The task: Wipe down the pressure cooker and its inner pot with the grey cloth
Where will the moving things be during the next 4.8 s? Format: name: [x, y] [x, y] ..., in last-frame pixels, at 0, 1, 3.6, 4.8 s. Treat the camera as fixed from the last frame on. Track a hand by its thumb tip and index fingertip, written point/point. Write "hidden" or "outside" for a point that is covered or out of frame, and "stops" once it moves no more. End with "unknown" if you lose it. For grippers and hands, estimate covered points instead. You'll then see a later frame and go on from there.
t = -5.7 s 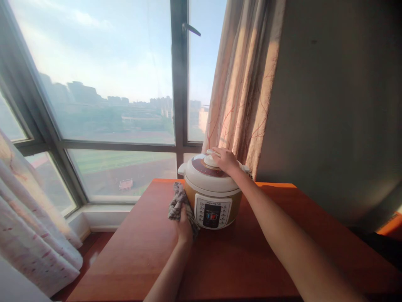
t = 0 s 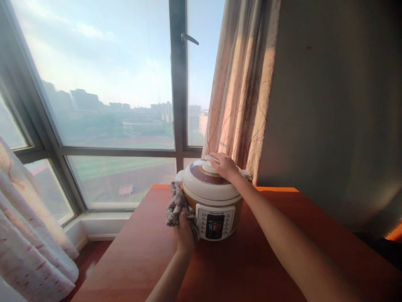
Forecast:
grey patterned cloth: [180, 211] [178, 177] [177, 180] [175, 180]
white and brown cooker lid: [211, 176] [213, 174] [290, 229] [284, 231]
left hand: [184, 207]/[184, 202] [183, 168]/[185, 168] [181, 172]/[180, 174] [181, 171]/[179, 173]
right hand: [211, 160]/[209, 155] [212, 159]/[210, 154] [285, 206]/[291, 199] [274, 204]/[275, 201]

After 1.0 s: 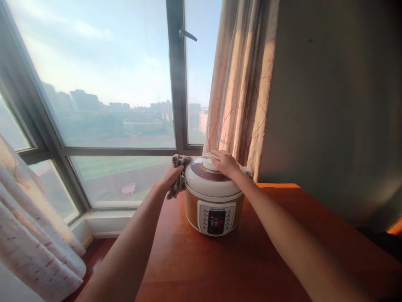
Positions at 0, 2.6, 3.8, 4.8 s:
white and brown cooker lid: [213, 172] [290, 224] [285, 226] [287, 226]
left hand: [183, 167]/[186, 166] [182, 170]/[181, 172] [181, 169]/[180, 172] [199, 174]/[189, 168]
right hand: [212, 157]/[210, 152] [285, 201]/[291, 195] [274, 200]/[275, 197] [234, 175]/[241, 182]

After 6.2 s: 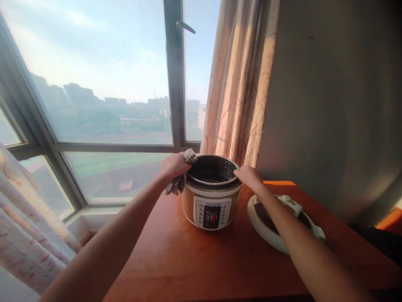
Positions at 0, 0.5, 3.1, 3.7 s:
grey patterned cloth: [181, 172] [182, 172] [167, 230] [172, 224]
dark metal inner pot: [212, 172] [212, 172] [210, 238] [211, 231]
left hand: [189, 166]/[185, 162] [190, 171]/[186, 163] [173, 224]/[173, 208] [177, 217]/[176, 204]
right hand: [235, 171]/[238, 175] [235, 171]/[238, 175] [244, 232]/[254, 248] [243, 226]/[252, 237]

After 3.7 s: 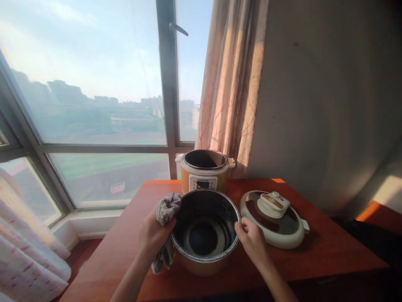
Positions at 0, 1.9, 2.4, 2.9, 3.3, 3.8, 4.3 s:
grey patterned cloth: [166, 225] hidden hidden [193, 207] [198, 243] [211, 251] [197, 244]
dark metal inner pot: [205, 229] [200, 219] stops
right hand: [235, 223]/[244, 233] [242, 203]/[238, 211] [236, 205]/[233, 211] [228, 213]/[232, 205] [232, 211]/[230, 205] [232, 210]/[229, 199] [188, 263]/[197, 244]

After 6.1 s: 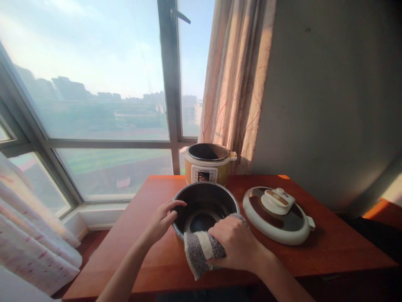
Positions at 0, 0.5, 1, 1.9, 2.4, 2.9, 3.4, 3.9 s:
grey patterned cloth: [209, 245] [211, 242] [207, 239] [218, 245] [213, 244] [206, 242] [218, 242] [214, 236]
left hand: [177, 213]/[186, 206] [180, 204]/[182, 192] [186, 217]/[184, 205] [184, 210]/[191, 205] [191, 227]/[193, 212] [184, 221]/[194, 211] [182, 210]/[194, 201] [179, 201]/[178, 196]
right hand: [205, 264]/[216, 243] [209, 259]/[217, 241] [204, 248]/[210, 241] [220, 256]/[226, 243] [213, 258]/[219, 244] [206, 256]/[212, 242] [220, 253]/[223, 237] [214, 248]/[219, 236]

